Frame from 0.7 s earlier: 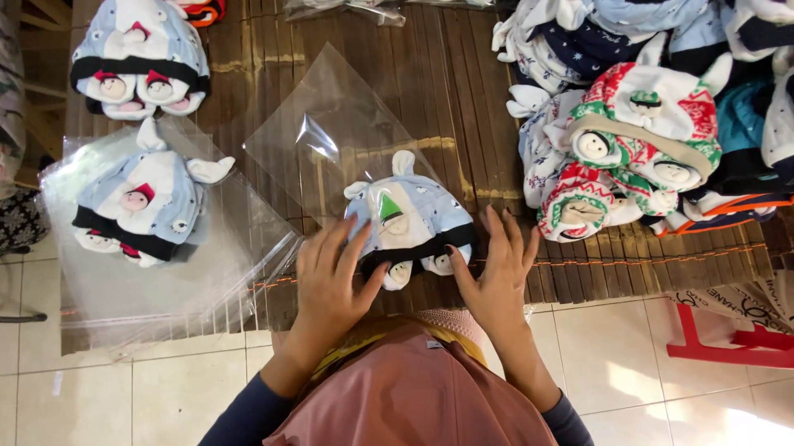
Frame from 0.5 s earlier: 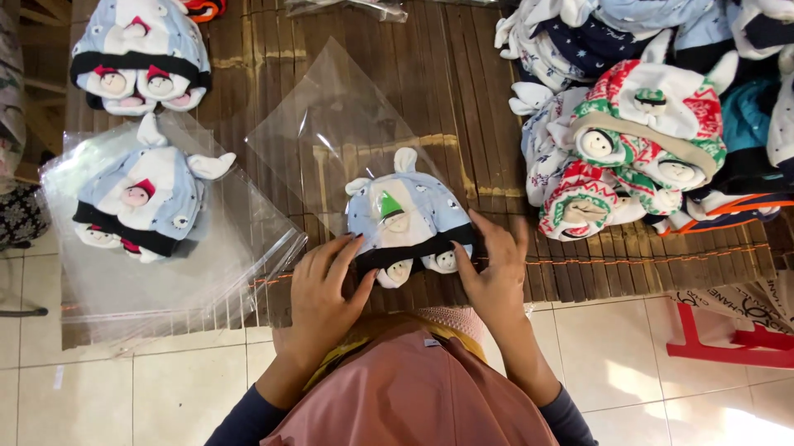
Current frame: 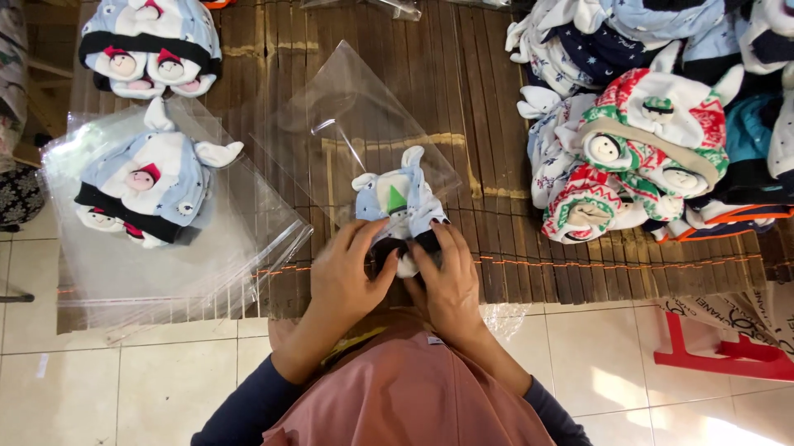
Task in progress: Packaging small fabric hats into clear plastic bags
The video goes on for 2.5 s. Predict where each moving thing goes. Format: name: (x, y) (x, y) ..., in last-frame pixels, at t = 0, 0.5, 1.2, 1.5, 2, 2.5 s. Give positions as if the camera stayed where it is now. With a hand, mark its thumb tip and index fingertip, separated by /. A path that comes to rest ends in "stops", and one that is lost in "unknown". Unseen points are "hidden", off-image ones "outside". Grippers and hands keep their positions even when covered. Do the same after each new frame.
light blue baby hat with green-capped figure: (399, 211) (409, 208) (408, 195) (410, 194) (406, 171) (405, 164)
clear plastic bag: (360, 142) (401, 174) (404, 179) (408, 178) (397, 169) (402, 172)
left hand: (397, 252)/(389, 221) (427, 223)/(433, 207) (412, 248)/(419, 228) (420, 252)/(424, 236) (424, 253)/(434, 233) (436, 266)/(436, 228)
right hand: (402, 264)/(411, 243) (441, 261)/(443, 238) (415, 276)/(440, 228) (408, 268)/(410, 232) (387, 225)/(382, 191) (390, 217)/(389, 179)

